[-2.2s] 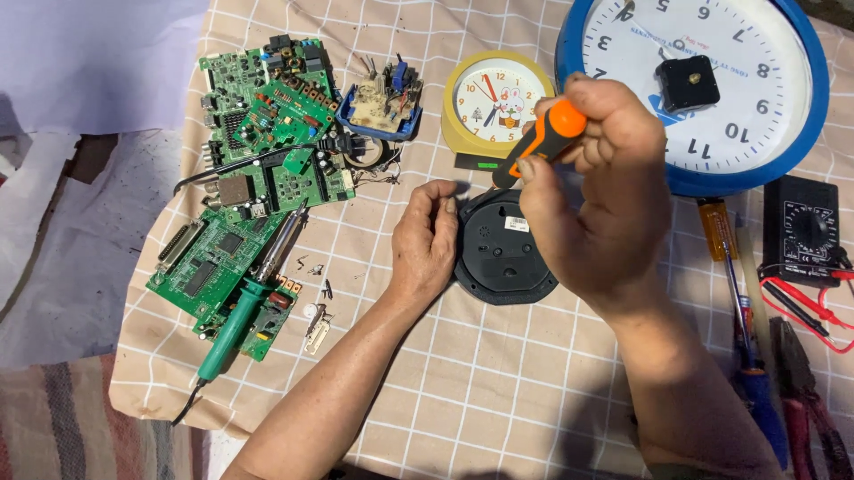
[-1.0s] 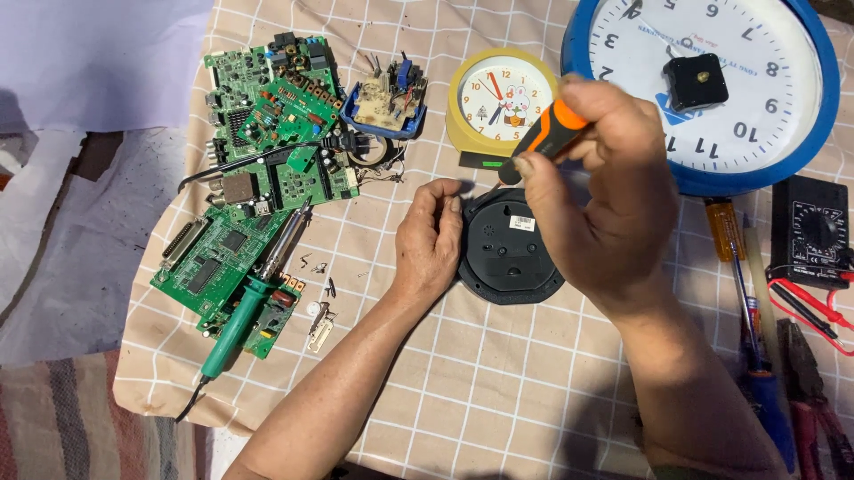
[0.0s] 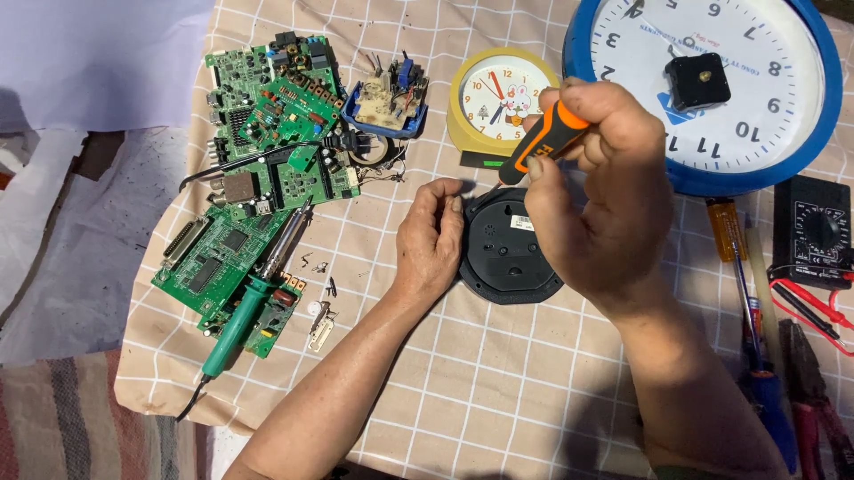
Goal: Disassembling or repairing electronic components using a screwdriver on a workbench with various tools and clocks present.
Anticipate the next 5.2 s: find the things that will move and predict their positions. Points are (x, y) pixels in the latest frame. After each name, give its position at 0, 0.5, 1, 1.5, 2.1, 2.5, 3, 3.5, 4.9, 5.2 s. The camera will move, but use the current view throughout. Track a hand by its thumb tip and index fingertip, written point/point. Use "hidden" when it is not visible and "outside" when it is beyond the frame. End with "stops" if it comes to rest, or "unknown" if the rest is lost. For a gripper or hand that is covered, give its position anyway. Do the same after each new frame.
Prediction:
orange and black screwdriver: (535, 147) (546, 145) (589, 134) (553, 141) (526, 150) (522, 151) (516, 155) (515, 155) (521, 158) (522, 159)
right hand: (540, 166)/(577, 101) (545, 156)/(598, 98) (600, 136)/(681, 74) (559, 148)/(619, 93) (533, 160)/(565, 110) (532, 160)/(562, 116) (524, 168)/(555, 122) (518, 172)/(550, 132) (523, 167)/(562, 129) (537, 166)/(566, 123)

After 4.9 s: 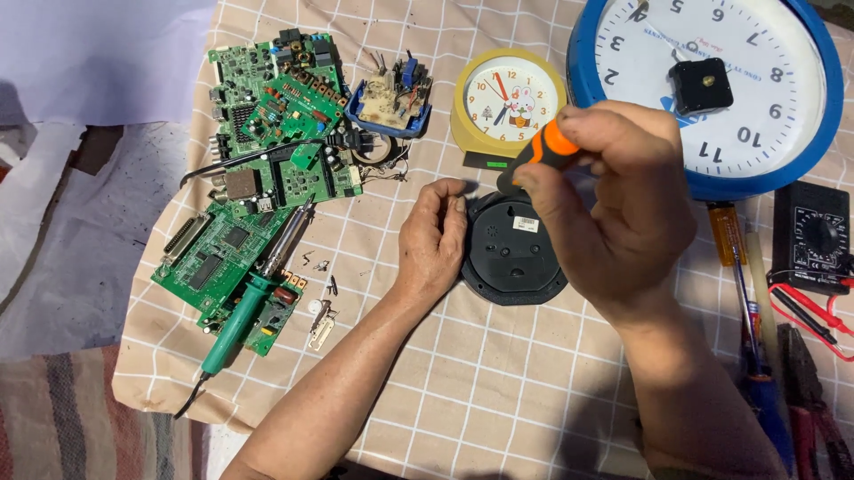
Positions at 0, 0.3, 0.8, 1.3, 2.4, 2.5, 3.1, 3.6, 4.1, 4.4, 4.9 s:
orange and black screwdriver: (531, 159) (531, 160) (529, 158) (534, 159) (537, 155) (546, 155) (548, 154) (545, 154) (542, 156) (545, 153) (548, 151)
right hand: (533, 168)/(573, 130) (547, 167)/(578, 124) (543, 168)/(581, 117) (550, 165)/(587, 121) (533, 160)/(584, 128) (543, 155)/(595, 128) (562, 154)/(606, 112) (563, 155)/(604, 115) (558, 162)/(594, 116) (546, 158)/(601, 109) (552, 156)/(605, 105)

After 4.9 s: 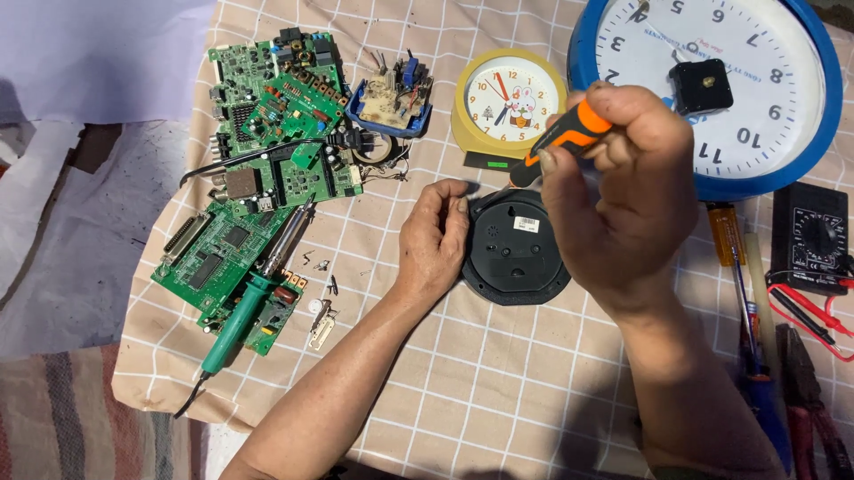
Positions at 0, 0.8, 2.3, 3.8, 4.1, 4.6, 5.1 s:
orange and black screwdriver: (547, 151) (544, 152) (545, 150) (577, 144) (576, 145) (540, 155) (533, 155)
right hand: (551, 155)/(605, 104) (533, 157)/(592, 111) (544, 155)/(600, 103) (578, 151)/(650, 91) (579, 151)/(652, 89) (541, 167)/(585, 116) (533, 164)/(570, 122)

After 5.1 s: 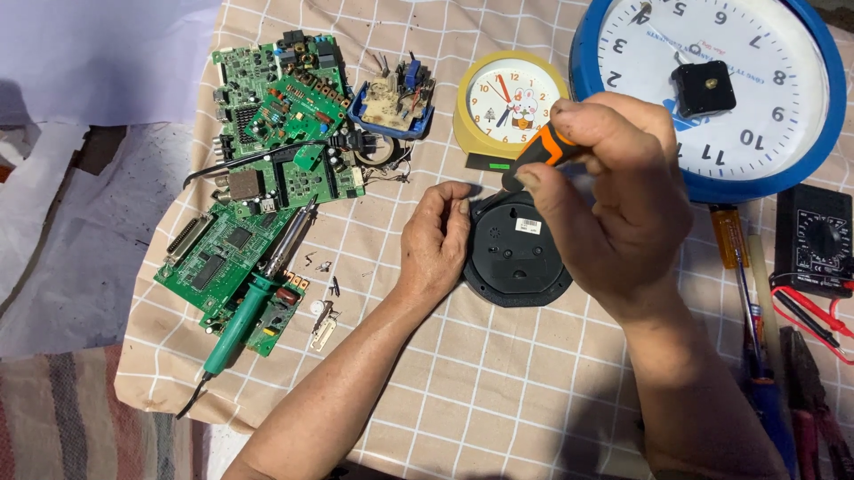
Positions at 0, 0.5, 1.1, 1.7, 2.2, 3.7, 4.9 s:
right hand: (533, 165)/(570, 123) (534, 164)/(565, 125) (531, 166)/(578, 128) (546, 155)/(587, 111) (545, 156)/(585, 113) (548, 164)/(589, 113) (542, 155)/(592, 123)

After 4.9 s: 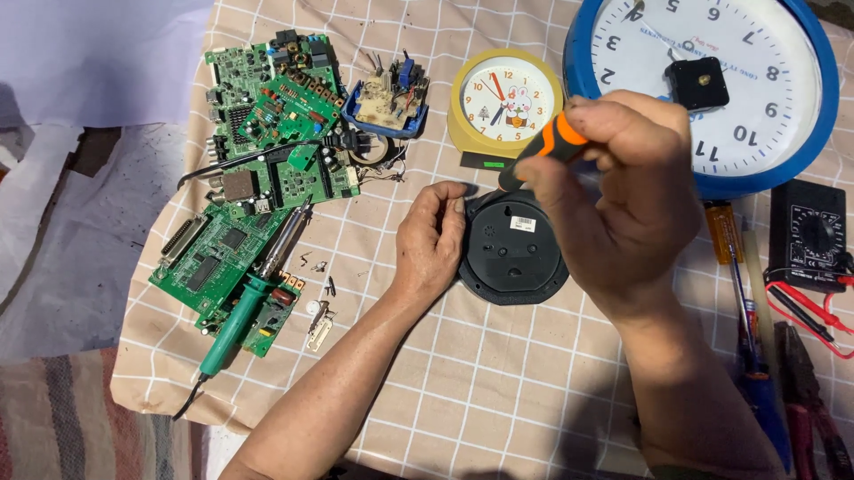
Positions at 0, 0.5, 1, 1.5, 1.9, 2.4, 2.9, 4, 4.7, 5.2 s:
right hand: (535, 154)/(585, 121) (542, 153)/(584, 116) (550, 149)/(590, 109) (551, 153)/(599, 100) (534, 155)/(591, 113) (552, 148)/(591, 109) (554, 156)/(586, 108) (538, 151)/(584, 104) (530, 161)/(573, 104) (522, 164)/(572, 106)

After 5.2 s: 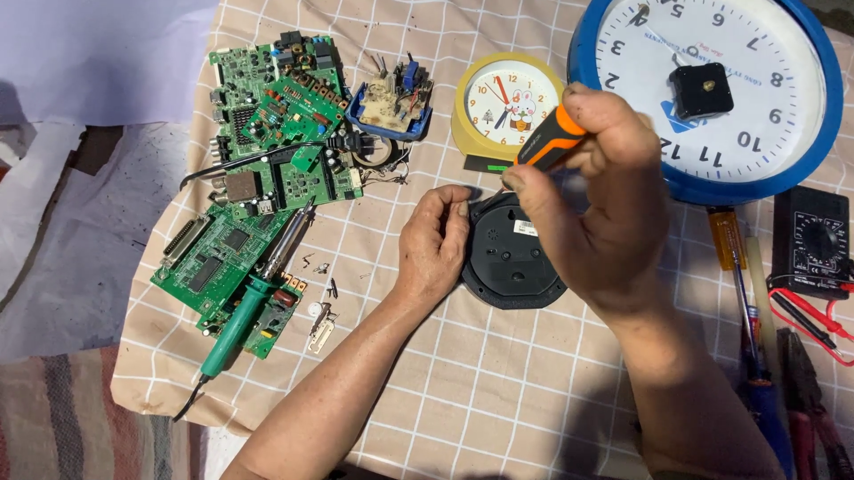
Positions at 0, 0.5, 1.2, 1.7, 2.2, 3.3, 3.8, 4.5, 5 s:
orange and black screwdriver: (538, 149) (545, 152) (547, 152) (564, 149) (529, 160) (621, 208) (629, 267) (621, 221) (638, 218)
right hand: (528, 168)/(580, 111) (537, 161)/(589, 107) (544, 162)/(601, 111) (567, 154)/(632, 102) (537, 176)/(563, 124) (629, 153)/(665, 78) (612, 218)/(620, 192) (619, 214)/(638, 189) (583, 224)/(592, 218)

